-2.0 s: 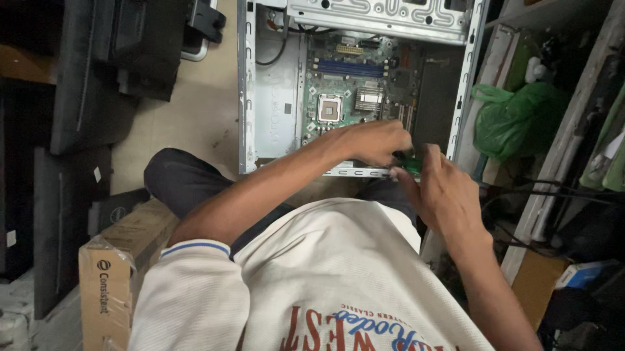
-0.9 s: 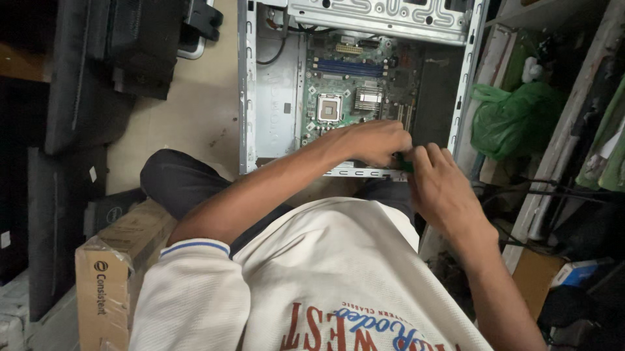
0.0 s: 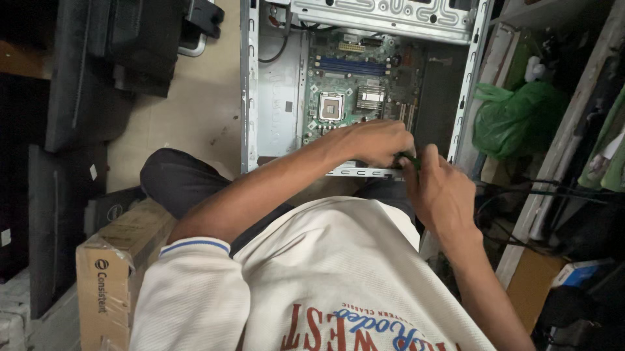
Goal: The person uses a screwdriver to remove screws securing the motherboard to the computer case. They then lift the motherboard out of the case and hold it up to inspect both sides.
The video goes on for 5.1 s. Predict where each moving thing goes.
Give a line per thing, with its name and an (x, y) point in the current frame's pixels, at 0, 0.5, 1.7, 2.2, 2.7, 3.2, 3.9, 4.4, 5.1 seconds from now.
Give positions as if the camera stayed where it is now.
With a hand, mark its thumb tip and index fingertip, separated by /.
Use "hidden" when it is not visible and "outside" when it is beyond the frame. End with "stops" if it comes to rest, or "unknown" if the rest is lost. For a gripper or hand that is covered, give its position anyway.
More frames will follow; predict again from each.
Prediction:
left hand: (399, 163)/(402, 161) (393, 164)/(399, 159) (391, 160)/(397, 157) (394, 160)/(395, 153) (392, 161)/(393, 155) (395, 163)/(396, 155) (384, 145)/(398, 138) (380, 143)/(385, 139) (380, 138)/(386, 135)
right hand: (408, 167)/(427, 168) (402, 172)/(434, 159) (398, 172)/(427, 160) (400, 171)/(416, 152) (406, 170)/(417, 154) (401, 166)/(417, 150) (422, 154)/(442, 148) (422, 156)/(440, 157) (419, 160)/(431, 155)

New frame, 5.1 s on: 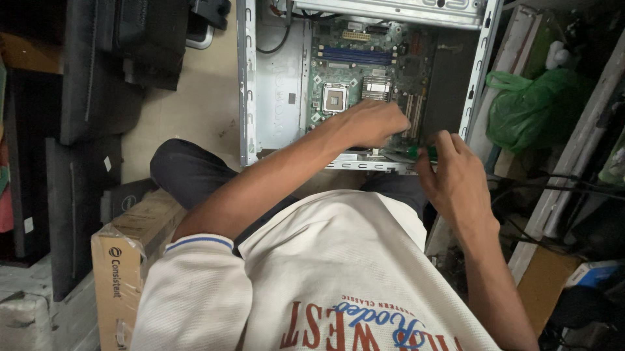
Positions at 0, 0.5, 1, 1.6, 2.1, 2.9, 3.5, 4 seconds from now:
green-handled screwdriver: (414, 152) (417, 153) (414, 154) (406, 153) (413, 151) (443, 145) (458, 174) (389, 189)
left hand: (385, 133)/(391, 130) (381, 131)/(388, 128) (383, 129)/(385, 128) (386, 131)/(386, 128) (383, 130)/(383, 127) (380, 103)/(390, 94) (429, 125)/(434, 126) (396, 169)/(386, 163)
right hand: (421, 155)/(434, 150) (421, 161)/(426, 150) (413, 164)/(422, 144) (412, 163)/(438, 155) (421, 152)/(438, 144) (460, 148)/(477, 137) (468, 194)/(488, 210) (417, 206)/(434, 200)

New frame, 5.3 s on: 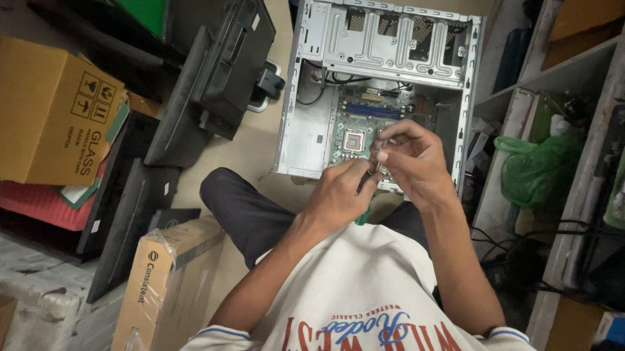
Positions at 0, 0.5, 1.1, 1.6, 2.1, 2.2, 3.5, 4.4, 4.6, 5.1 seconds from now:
green-handled screwdriver: (369, 185) (353, 164) (344, 156) (348, 157) (357, 155) (368, 162) (373, 154) (423, 157) (433, 160) (440, 153)
small screw: (381, 145) (474, 104) hidden hidden hidden hidden hidden hidden hidden hidden
left hand: (379, 176)/(369, 173) (342, 145)/(341, 146) (331, 140)/(328, 143) (333, 141)/(332, 142) (336, 143)/(335, 142) (342, 151)/(342, 149) (302, 131)/(281, 102) (301, 123)/(283, 98) (301, 126)/(282, 101) (301, 112)/(279, 101)
right hand: (381, 153)/(384, 135) (479, 107)/(482, 100) (615, 81)/(621, 83) (609, 81)/(601, 83) (412, 170)/(423, 143) (407, 172)/(417, 148) (379, 156)/(383, 149) (441, 157)/(451, 163) (453, 159)/(465, 169) (467, 152)/(478, 161)

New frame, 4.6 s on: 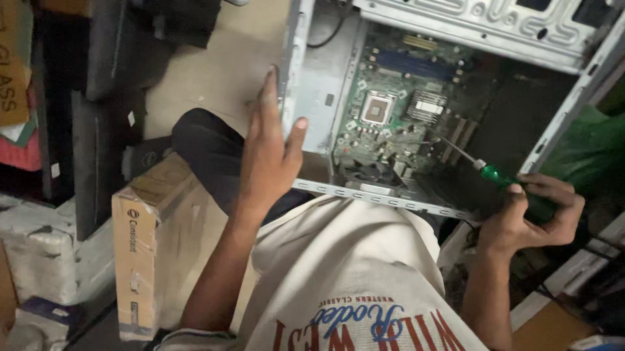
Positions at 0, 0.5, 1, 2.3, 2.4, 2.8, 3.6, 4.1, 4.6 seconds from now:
green-handled screwdriver: (486, 171) (498, 159) (489, 157) (497, 120) (497, 118) (505, 112) (493, 80) (497, 79) (491, 79)
open metal computer case with motherboard: (430, 68) (427, 67) (439, 63) (432, 101) (431, 102) (434, 104) (443, 95) stops
left hand: (302, 123)/(269, 75) (303, 111)/(265, 73) (304, 108)/(267, 73) (298, 118)/(272, 74) (300, 118)/(272, 76) (302, 121)/(274, 76) (491, 85)/(515, 54) (491, 81)/(523, 56) (488, 84)/(518, 60)
right hand: (517, 182)/(529, 196) (542, 175)/(550, 183) (536, 166)/(540, 179) (513, 125)/(534, 128) (514, 126)/(534, 125) (512, 111)/(541, 99) (511, 88)/(543, 63) (516, 89)/(549, 70) (516, 84)/(548, 65)

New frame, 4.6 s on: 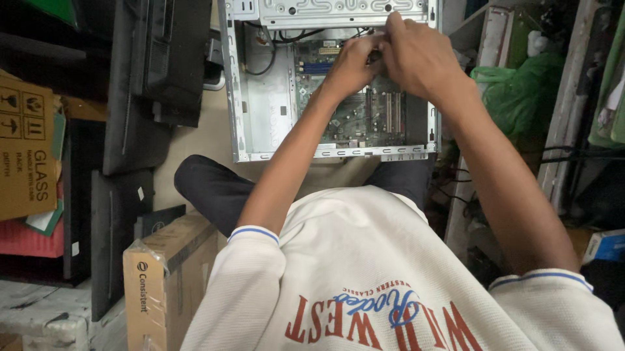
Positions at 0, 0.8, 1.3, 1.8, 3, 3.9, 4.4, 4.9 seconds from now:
left hand: (382, 63)/(390, 40) (384, 62)/(392, 35) (391, 57)/(386, 32) (392, 58)/(383, 34) (385, 61)/(377, 37) (380, 58)/(383, 46) (380, 58)/(387, 43) (380, 62)/(384, 50)
right hand: (385, 47)/(396, 29) (393, 57)/(395, 35) (484, 59)/(508, 34) (494, 120)/(511, 104) (503, 134)/(515, 120) (373, 30)/(407, 28) (380, 48)/(393, 25) (382, 46)/(396, 27)

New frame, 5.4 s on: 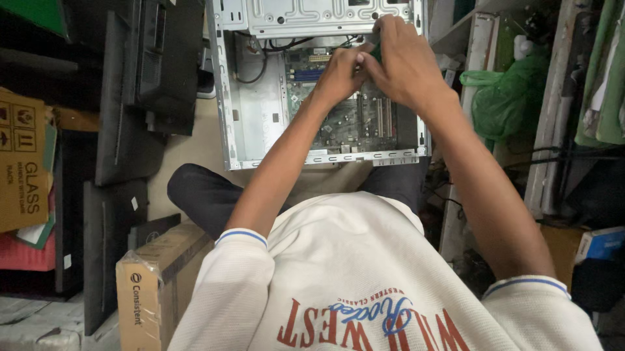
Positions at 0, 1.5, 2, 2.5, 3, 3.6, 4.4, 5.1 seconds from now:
left hand: (369, 69)/(373, 58) (370, 66)/(373, 50) (370, 63)/(375, 45) (374, 67)/(374, 50) (371, 63)/(374, 50) (368, 65)/(375, 54) (370, 66)/(372, 46) (371, 59)/(378, 55)
right hand: (365, 57)/(382, 29) (381, 65)/(378, 20) (380, 60)/(375, 19) (379, 58)/(389, 28) (373, 59)/(379, 26) (371, 50)/(391, 36) (379, 62)/(377, 31) (372, 44)/(393, 33)

